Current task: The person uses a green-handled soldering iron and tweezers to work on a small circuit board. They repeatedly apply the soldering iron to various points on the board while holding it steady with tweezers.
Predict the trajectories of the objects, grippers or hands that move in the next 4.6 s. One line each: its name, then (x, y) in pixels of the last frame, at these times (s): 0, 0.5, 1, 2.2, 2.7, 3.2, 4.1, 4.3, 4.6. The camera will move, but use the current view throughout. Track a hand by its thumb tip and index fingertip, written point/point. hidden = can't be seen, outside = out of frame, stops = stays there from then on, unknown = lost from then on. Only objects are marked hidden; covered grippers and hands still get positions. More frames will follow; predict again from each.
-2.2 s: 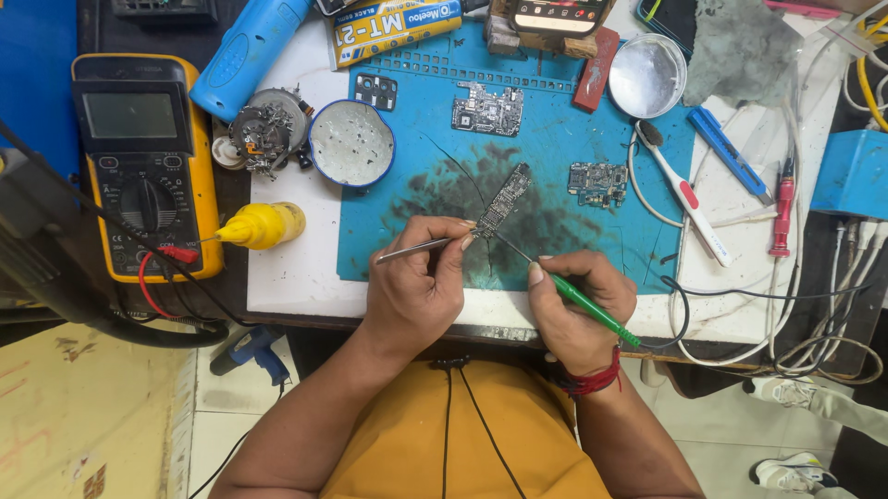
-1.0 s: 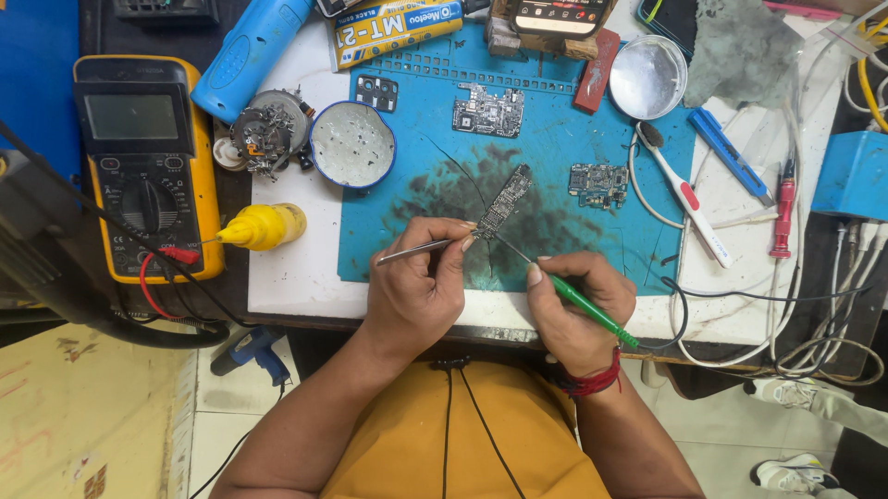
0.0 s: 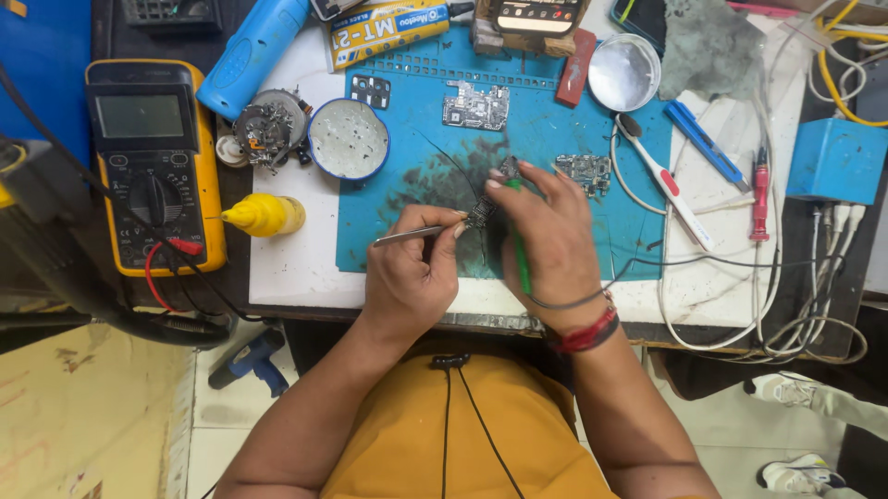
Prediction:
green-handled soldering iron: (518, 236) (527, 220) (547, 273) (543, 264) (542, 267) (541, 265) (538, 263) (537, 264) (548, 266)
right hand: (516, 231)/(494, 189) (496, 217)/(507, 179) (525, 250)/(538, 240) (514, 245)/(525, 241) (512, 246)/(523, 242) (512, 245)/(523, 241) (510, 244)/(522, 239) (509, 244)/(521, 240) (519, 242)/(528, 235)

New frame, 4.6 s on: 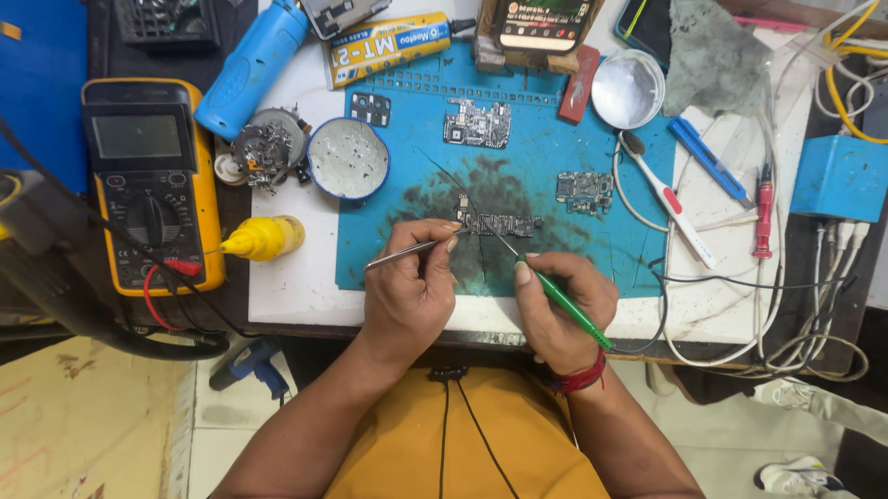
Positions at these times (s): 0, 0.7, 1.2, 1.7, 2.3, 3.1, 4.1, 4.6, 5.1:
green-handled soldering iron: (551, 288) (555, 290) (549, 290) (547, 292) (547, 292) (546, 288) (532, 275) (551, 286) (542, 282)
long narrow circuit board: (498, 225) (498, 225) (498, 225) (498, 225) (498, 225) (498, 225) (484, 236) stops
right hand: (522, 263)/(532, 257) (521, 265)/(532, 257) (517, 266)/(526, 259) (516, 264)/(525, 260) (515, 266)/(523, 261) (516, 265)/(524, 260) (504, 258)/(517, 227) (519, 263)/(527, 252) (510, 260)/(519, 252)

